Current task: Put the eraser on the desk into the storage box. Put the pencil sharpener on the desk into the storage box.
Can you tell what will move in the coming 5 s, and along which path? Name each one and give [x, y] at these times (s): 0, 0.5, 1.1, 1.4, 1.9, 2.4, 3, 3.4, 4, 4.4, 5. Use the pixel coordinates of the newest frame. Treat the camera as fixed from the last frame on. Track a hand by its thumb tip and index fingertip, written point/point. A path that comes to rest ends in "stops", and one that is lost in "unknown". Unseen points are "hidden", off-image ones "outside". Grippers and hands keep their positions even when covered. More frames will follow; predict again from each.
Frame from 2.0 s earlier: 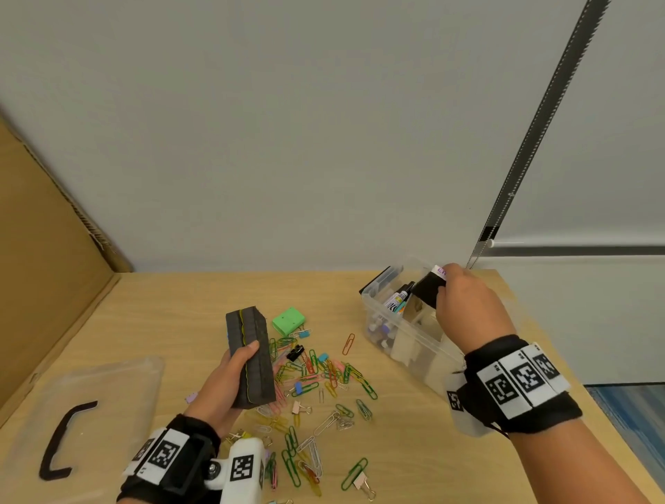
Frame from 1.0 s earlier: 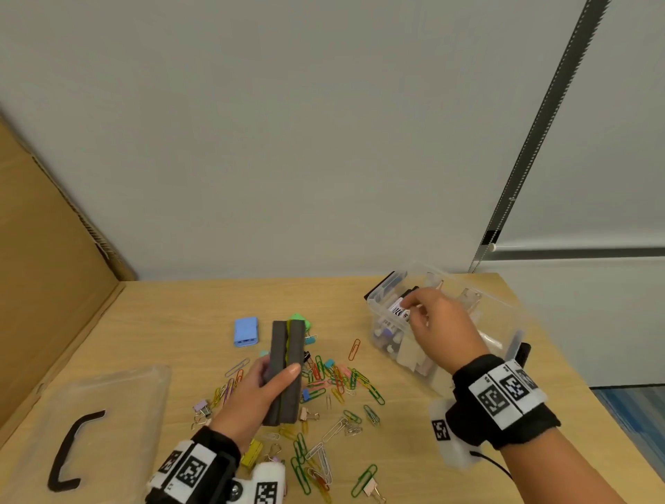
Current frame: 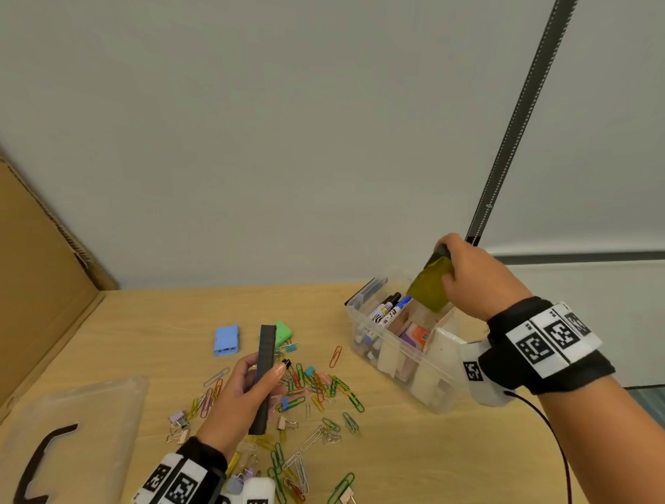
yellow whiteboard eraser: [430, 281] [420, 308] [416, 325] [416, 332] [418, 338] [420, 346] hidden hidden hidden hidden hidden
blue whiteboard eraser: [264, 376] [257, 381] [251, 381] [257, 384] [398, 326] [428, 310] [419, 323] [406, 334] stops
green pencil sharpener: [283, 333] [283, 333] [283, 333] [283, 333] [283, 333] [283, 333] [283, 333] [283, 333] [283, 333] [283, 333] [268, 320]
left hand: [283, 365]/[275, 353] [276, 373]/[271, 357] [270, 371]/[266, 357] [275, 375]/[270, 358] [414, 349]/[389, 303] [392, 318]/[372, 291] [385, 316]/[371, 292] [384, 317]/[370, 294] [321, 334]/[314, 299] [228, 352]/[228, 319] [232, 342]/[221, 323]
right hand: [450, 270]/[437, 252] [435, 291]/[424, 281] [433, 318]/[434, 311] [426, 314]/[428, 309] [395, 304]/[393, 308] [427, 296]/[417, 281] [413, 299]/[434, 292] [419, 325]/[411, 314] [371, 294]/[366, 291] [309, 313]/[311, 303] [269, 329]/[272, 315]

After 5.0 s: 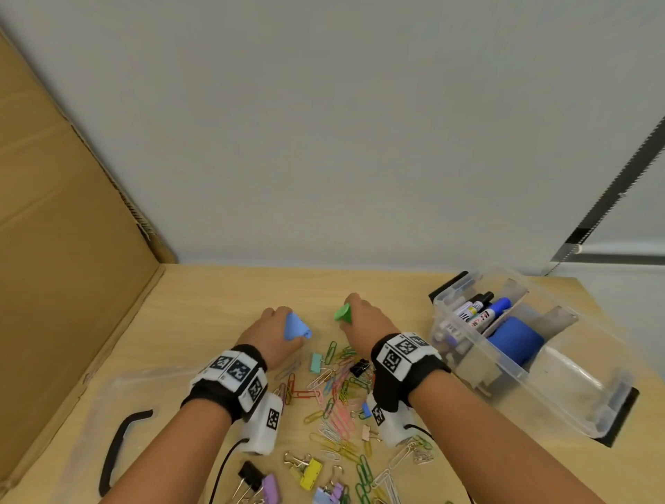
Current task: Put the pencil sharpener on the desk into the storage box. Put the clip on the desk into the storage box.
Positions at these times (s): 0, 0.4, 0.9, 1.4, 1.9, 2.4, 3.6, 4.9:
green pencil sharpener: [344, 313] [450, 298] [529, 337] [518, 355] stops
blue pencil sharpener: [297, 327] [306, 360] [337, 372] [344, 381] [514, 355] [548, 314] hidden [527, 336]
small black binder clip: [359, 367] [359, 367] [359, 367] [359, 367] [359, 367] [359, 367] [359, 367] [410, 360]
left hand: [306, 335]/[290, 310] [323, 370]/[309, 344] [351, 384]/[329, 349] [359, 392]/[341, 358] [545, 388]/[510, 326] [474, 317]/[452, 284] [362, 359]/[367, 351] [307, 369]/[313, 360]
right hand: [345, 323]/[347, 307] [447, 311]/[447, 277] [537, 333]/[530, 314] [514, 334]/[512, 330] [517, 336]/[488, 351] [563, 316]/[547, 297] [526, 347]/[495, 318] [410, 362]/[414, 356]

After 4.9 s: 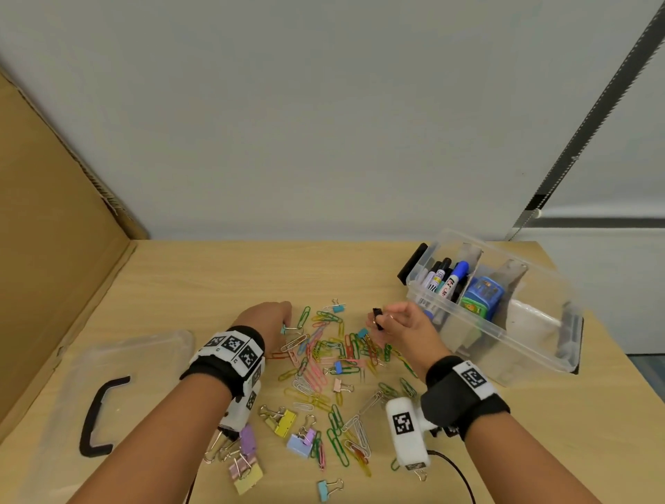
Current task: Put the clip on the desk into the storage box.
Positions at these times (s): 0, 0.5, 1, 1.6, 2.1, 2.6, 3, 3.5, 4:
small black binder clip: [378, 318] [391, 349] [389, 344] [387, 339] [388, 339] [366, 323] [386, 332] hidden hidden
small sky-blue binder clip: [338, 308] [338, 308] [338, 308] [325, 309] [330, 313] [333, 314] [335, 315] [351, 317] [364, 334]
small turquoise binder clip: [363, 333] [363, 333] [366, 330] hidden hidden hidden [379, 325] [371, 326] [385, 342]
left hand: [282, 333]/[286, 324] [329, 317]/[331, 316] [298, 300]/[305, 297] [315, 299]/[324, 302] [325, 311]/[322, 310] [334, 320]/[325, 319] [333, 310]/[331, 316] [345, 314]/[347, 317] [309, 337]/[313, 349]
right hand: [378, 319]/[382, 314] [385, 327]/[374, 332] [357, 330]/[364, 324] [359, 348]/[371, 343] [369, 339]/[371, 334] [347, 321]/[346, 313] [360, 323]/[355, 308] [347, 324]/[345, 306] [361, 341]/[361, 327]

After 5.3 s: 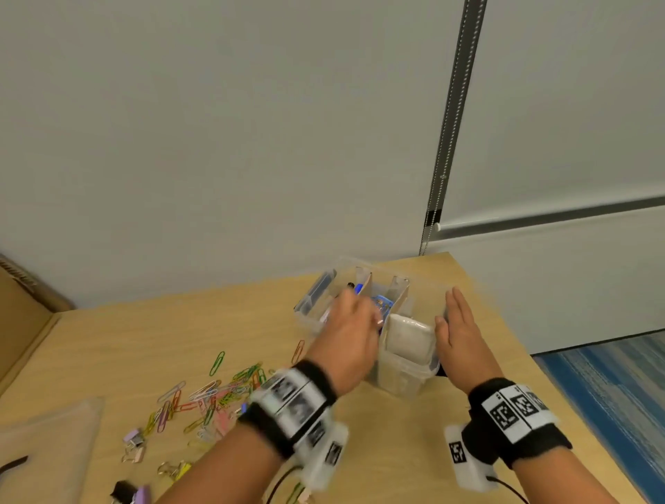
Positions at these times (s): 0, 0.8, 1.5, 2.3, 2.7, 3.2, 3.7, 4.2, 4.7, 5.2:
small peach binder clip: hidden hidden hidden [195, 428] [159, 443] hidden hidden hidden hidden hidden
small purple binder clip: [205, 487] [205, 487] [205, 487] [205, 487] [205, 487] [208, 485] [183, 465] [157, 443] hidden hidden
light blue binder clip: hidden outside outside outside outside outside outside outside [253, 447] hidden
large periwinkle binder clip: [191, 499] [191, 499] [191, 499] [191, 499] [191, 499] [191, 499] [191, 499] [191, 499] [199, 498] [211, 492]
left hand: [373, 321]/[379, 321] [373, 286]/[393, 282] [254, 436]/[265, 421] [204, 433]/[203, 424] [162, 448]/[167, 452] [204, 495]/[214, 470] [198, 454]/[196, 459] [159, 431]/[164, 437] [192, 485]/[206, 471] [185, 495]/[198, 473]
right hand: [439, 318]/[446, 291] [437, 318]/[446, 293] outside/[306, 478] [302, 449]/[294, 446] [243, 406]/[243, 394] [244, 406]/[247, 406] [216, 455]/[224, 464] outside [249, 432]/[237, 453] [250, 442]/[245, 455]

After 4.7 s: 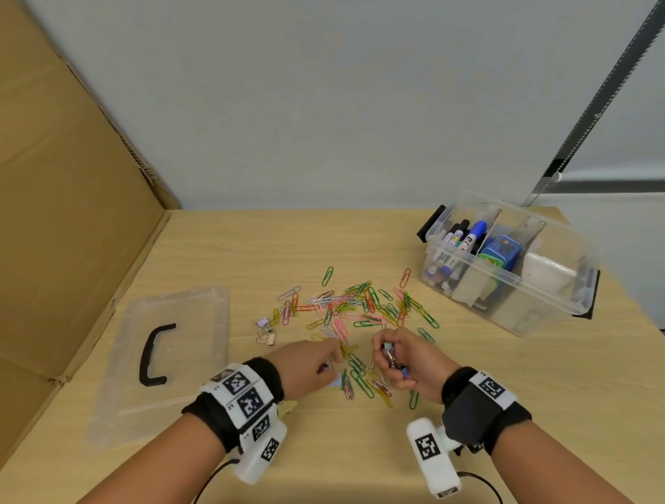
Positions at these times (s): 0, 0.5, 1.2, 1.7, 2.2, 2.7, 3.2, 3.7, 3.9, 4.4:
small purple binder clip: hidden hidden [389, 290] [419, 294] [517, 259] hidden hidden hidden hidden hidden
large periwinkle binder clip: [336, 380] [340, 378] [408, 284] [438, 288] [542, 252] hidden hidden hidden hidden hidden
left hand: [335, 369]/[340, 360] [324, 376]/[327, 362] [406, 288]/[401, 292] [435, 292]/[431, 297] [537, 260]/[529, 251] [582, 245]/[565, 242] [560, 244]/[562, 237] [330, 306]/[337, 299] [250, 329]/[257, 314] [255, 328]/[269, 319]
right hand: [384, 335]/[377, 349] [383, 343]/[381, 353] [536, 238]/[569, 267] [554, 232]/[547, 237] [582, 255]/[583, 232] [580, 253]/[588, 227] [581, 256]/[578, 233] [533, 276]/[540, 248] [425, 309]/[420, 285] [303, 368]/[305, 349]

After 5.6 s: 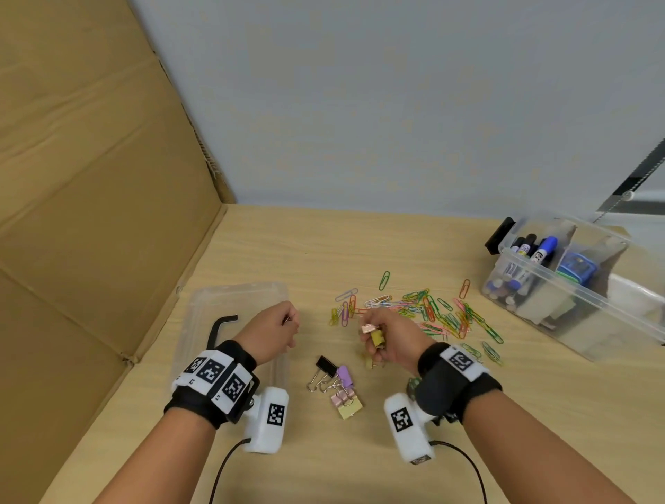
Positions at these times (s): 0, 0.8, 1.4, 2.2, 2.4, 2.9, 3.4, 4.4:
yellow binder clip: [377, 338] [404, 353] [426, 365] hidden hidden hidden hidden hidden
small cream-pink binder clip: [368, 328] [393, 344] [415, 357] hidden hidden hidden hidden hidden
large black binder clip: [326, 366] [329, 366] [324, 351] [334, 320] [371, 286] [470, 292] [525, 304] hidden
left hand: [291, 321]/[297, 328] [333, 370]/[324, 354] [331, 352]/[325, 343] [349, 316]/[341, 315] [382, 279]/[379, 282] [481, 282]/[479, 290] [540, 293]/[536, 302] [655, 272]/[635, 265]
right hand: [369, 320]/[362, 328] [362, 361]/[367, 350] [409, 325]/[404, 343] [418, 351]/[420, 373] [510, 308]/[522, 337] [644, 256]/[647, 245] outside outside

